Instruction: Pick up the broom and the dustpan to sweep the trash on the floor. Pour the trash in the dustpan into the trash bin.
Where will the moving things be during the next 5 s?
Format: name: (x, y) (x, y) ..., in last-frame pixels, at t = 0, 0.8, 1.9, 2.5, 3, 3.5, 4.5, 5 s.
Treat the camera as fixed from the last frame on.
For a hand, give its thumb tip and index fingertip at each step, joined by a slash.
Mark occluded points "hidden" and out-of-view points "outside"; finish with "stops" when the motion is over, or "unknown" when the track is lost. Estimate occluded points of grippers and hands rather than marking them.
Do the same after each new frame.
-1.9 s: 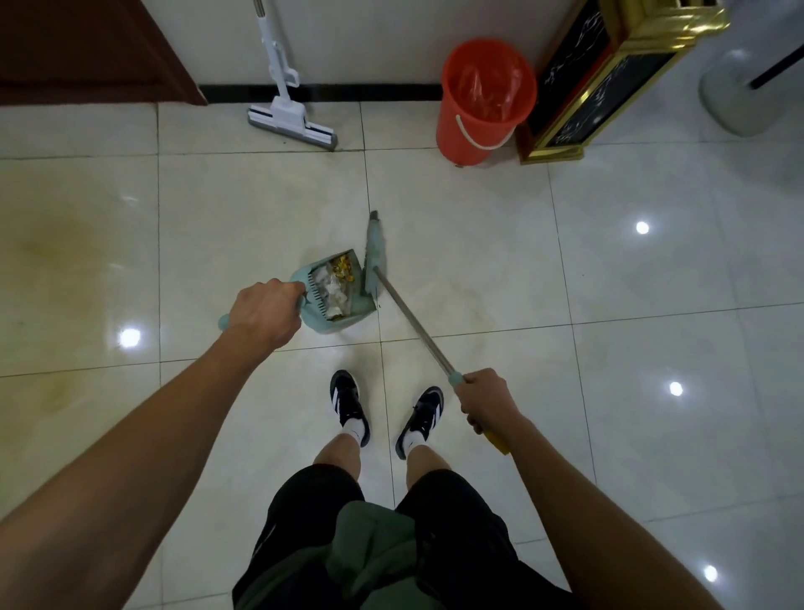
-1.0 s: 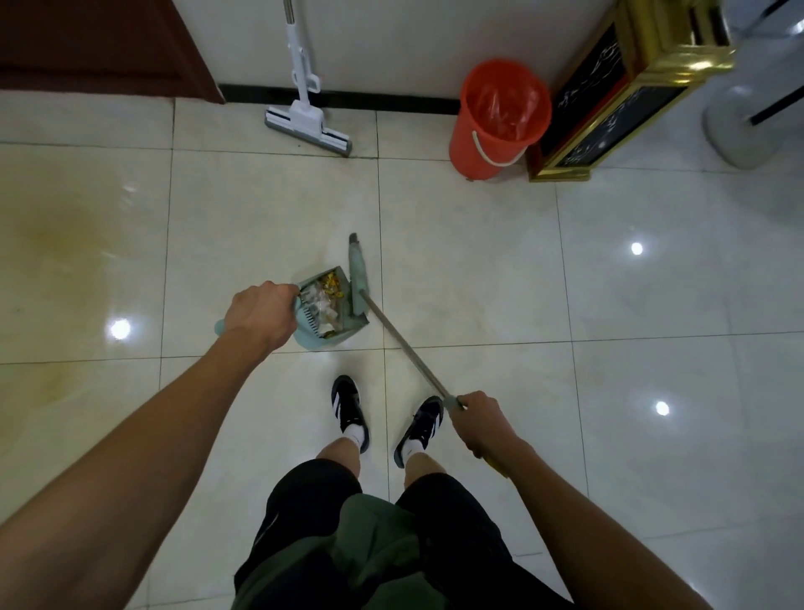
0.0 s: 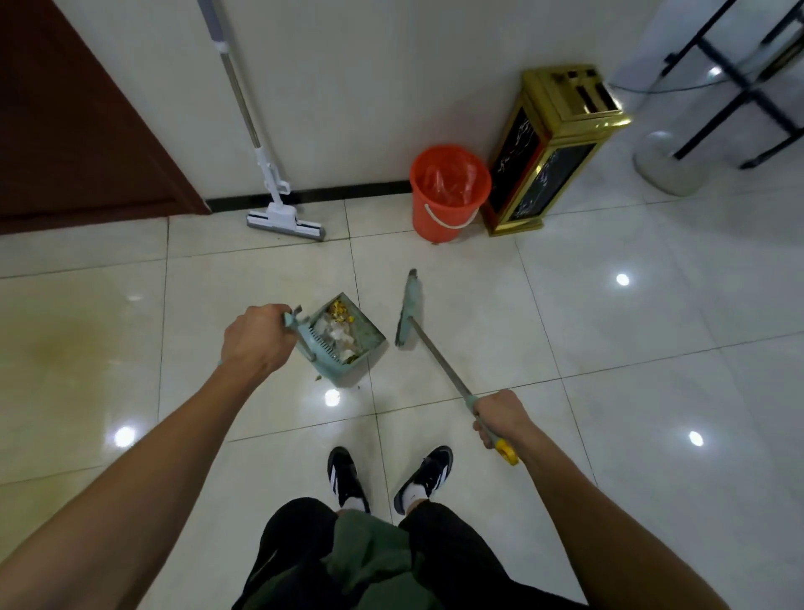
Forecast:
teal long-handled dustpan: (337, 342) (474, 246) (494, 81) (522, 86) (526, 88) (523, 93) (519, 96) (523, 88)
teal broom with yellow handle tip: (441, 360) (559, 312) (569, 203) (589, 202) (594, 214) stops
pile of paper and yellow scraps: (338, 331) (481, 235) (479, 94) (491, 109) (491, 122) (482, 126) (475, 150) (476, 168)
left hand: (290, 331)/(291, 332) (412, 228)/(410, 225) (449, 85)/(453, 78) (499, 96)/(504, 91) (511, 128)/(517, 130) (517, 149)/(521, 147) (517, 171)/(520, 162) (530, 169)/(529, 167)
right hand: (474, 409)/(476, 422) (581, 349)/(579, 355) (591, 224)/(590, 229) (609, 222)/(609, 230) (616, 235)/(613, 242) (615, 236)/(614, 243) stops

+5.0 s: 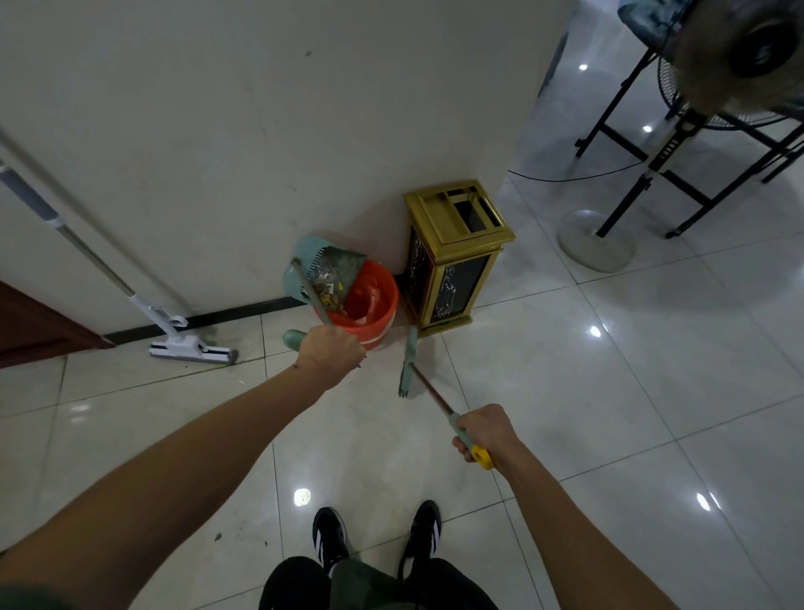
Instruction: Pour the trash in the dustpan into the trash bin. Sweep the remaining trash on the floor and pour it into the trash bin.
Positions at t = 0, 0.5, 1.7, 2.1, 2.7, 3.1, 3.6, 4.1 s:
teal long-handled dustpan: (319, 274) (320, 274) (325, 269) (329, 277) (340, 295) (333, 313) (247, 437) (232, 589)
teal broom with yellow handle tip: (435, 395) (428, 379) (421, 375) (421, 376) (424, 384) (427, 396) (391, 459) (318, 560)
left hand: (340, 358)/(342, 353) (332, 358)/(336, 350) (333, 358)/(334, 357) (327, 354)/(332, 355) (334, 352)/(337, 347) (290, 374)/(298, 361) (205, 521)/(212, 491) outside
right hand: (456, 424)/(458, 434) (447, 405)/(450, 416) (436, 403)/(438, 410) (436, 405)/(438, 413) (442, 412)/(444, 422) (442, 420)/(441, 428) (414, 481)/(420, 482) (366, 586)/(374, 605)

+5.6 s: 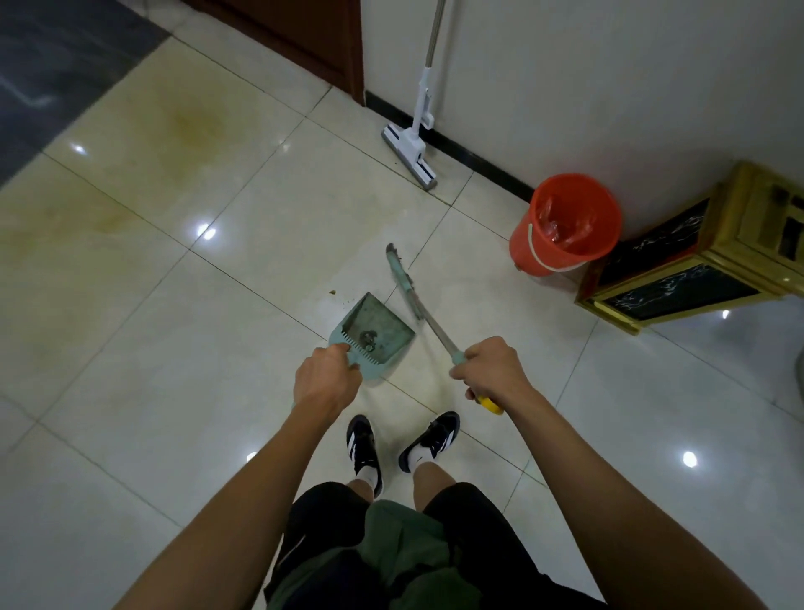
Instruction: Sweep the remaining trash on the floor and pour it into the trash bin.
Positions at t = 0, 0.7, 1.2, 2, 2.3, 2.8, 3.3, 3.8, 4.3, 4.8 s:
teal long-handled dustpan: (371, 338) (262, 380) (276, 365) (276, 360) (268, 369) (237, 389) (237, 392) (307, 342) (444, 284) (584, 218)
teal broom with yellow handle tip: (438, 332) (334, 315) (373, 357) (376, 349) (341, 380) (341, 363) (325, 383) (435, 349) (527, 374) (607, 365)
left hand: (351, 363)/(352, 360) (233, 409)/(234, 409) (249, 384)/(249, 382) (239, 374)/(242, 373) (234, 379)/(240, 378) (195, 401)/(196, 393) (195, 399)/(198, 395) (263, 322)/(265, 320) (398, 250)/(393, 252) (521, 179)/(528, 178)
right hand: (454, 376)/(464, 373) (359, 354)/(357, 353) (405, 399)/(405, 388) (425, 403)/(417, 389) (404, 434)/(393, 416) (400, 415)/(389, 400) (400, 437)/(391, 415) (467, 410)/(465, 392) (541, 430)/(535, 425) (616, 400)/(611, 397)

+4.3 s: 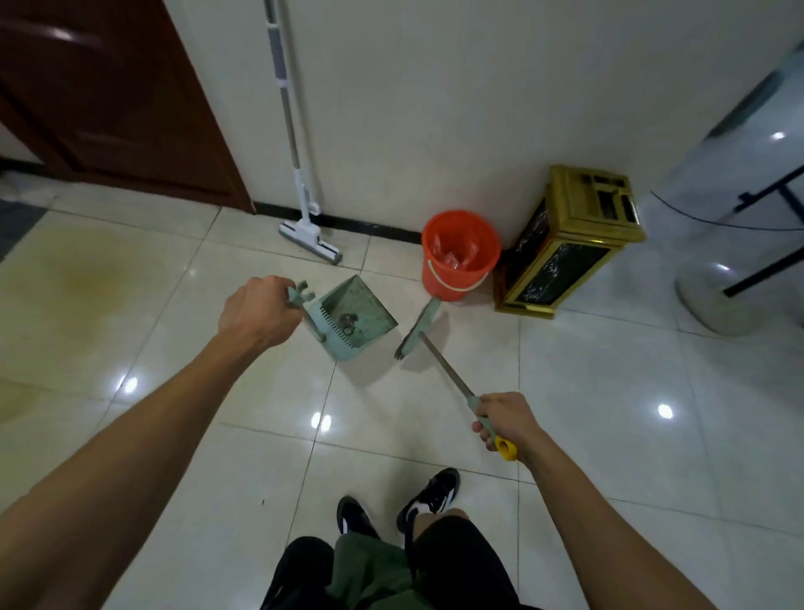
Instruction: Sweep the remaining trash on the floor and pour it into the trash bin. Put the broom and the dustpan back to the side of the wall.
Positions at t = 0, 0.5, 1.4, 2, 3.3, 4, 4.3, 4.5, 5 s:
teal long-handled dustpan: (349, 321) (424, 233) (489, 155) (485, 170) (469, 199) (356, 268) (330, 275) stops
teal broom with yellow handle tip: (448, 370) (505, 337) (529, 300) (520, 310) (507, 321) (428, 304) (393, 285) (376, 277) (366, 272)
left hand: (301, 307)/(297, 310) (366, 221)/(372, 219) (462, 182)/(468, 180) (470, 226)/(477, 225) (422, 234)/(425, 230) (332, 310)/(339, 303) (320, 313)/(327, 308) (325, 319)/(332, 312) (341, 324)/(346, 309)
right hand: (477, 410)/(471, 409) (522, 361)/(519, 361) (544, 313)/(545, 313) (541, 327)/(536, 328) (518, 343)/(516, 343) (454, 333)/(456, 338) (419, 308)/(419, 317) (399, 294)/(401, 304) (380, 287)/(389, 294)

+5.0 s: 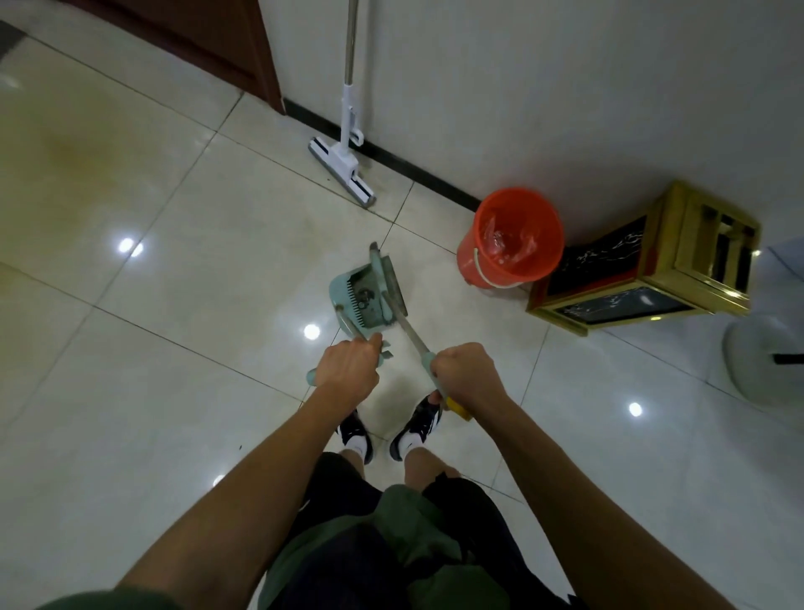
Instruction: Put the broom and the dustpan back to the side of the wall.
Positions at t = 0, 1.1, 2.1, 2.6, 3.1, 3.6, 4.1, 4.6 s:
teal long-handled dustpan: (359, 299) (373, 284) (372, 275) (374, 278) (393, 293) (437, 305) (434, 233) (451, 176)
teal broom with yellow handle tip: (413, 337) (397, 333) (395, 337) (388, 340) (401, 334) (421, 289) (425, 202) (438, 141)
left hand: (362, 368)/(371, 345) (375, 377)/(400, 336) (384, 378)/(400, 352) (387, 374)/(399, 347) (409, 354)/(411, 316) (434, 292)/(426, 282) (437, 199)/(433, 188) (464, 122)/(454, 119)
right hand: (426, 370)/(436, 376) (404, 412)/(424, 410) (413, 418)/(436, 418) (419, 381)/(420, 400) (476, 348)/(474, 341) (528, 305)/(520, 319) (510, 222)/(505, 228) (524, 153)/(524, 162)

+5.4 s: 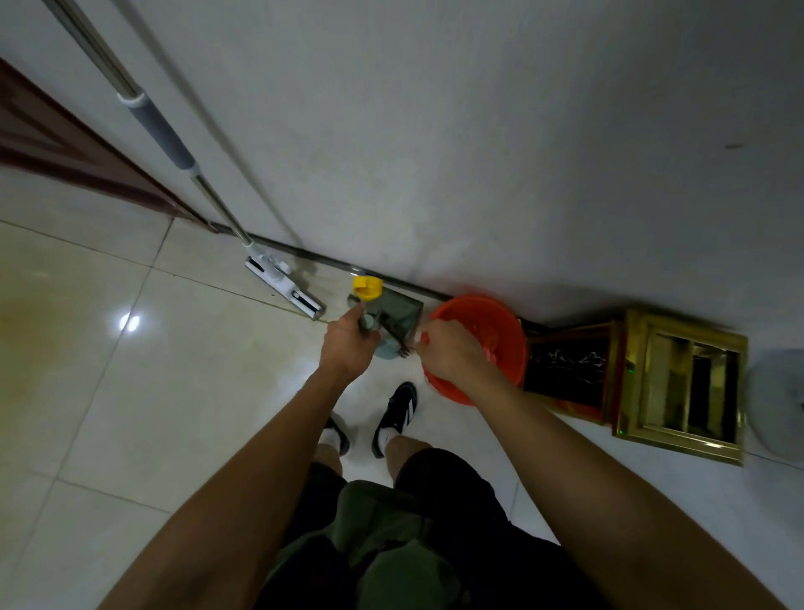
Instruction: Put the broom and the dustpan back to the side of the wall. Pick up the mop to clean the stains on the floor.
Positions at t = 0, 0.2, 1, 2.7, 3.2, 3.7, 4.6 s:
teal long-handled dustpan: (391, 323) (390, 323) (374, 330) stops
white sponge mop: (193, 174) (193, 174) (193, 174) (163, 156) (181, 317) (309, 431) (427, 484)
left hand: (377, 334)/(369, 317) (375, 333)/(370, 311) (206, 187)/(196, 159) (86, 199)/(89, 185) (138, 415)/(121, 406) (275, 561)/(271, 535) (443, 570)/(423, 532)
right hand: (423, 341)/(427, 347) (430, 321)/(431, 323) (293, 159)/(301, 129) outside (9, 490)/(20, 467) outside outside

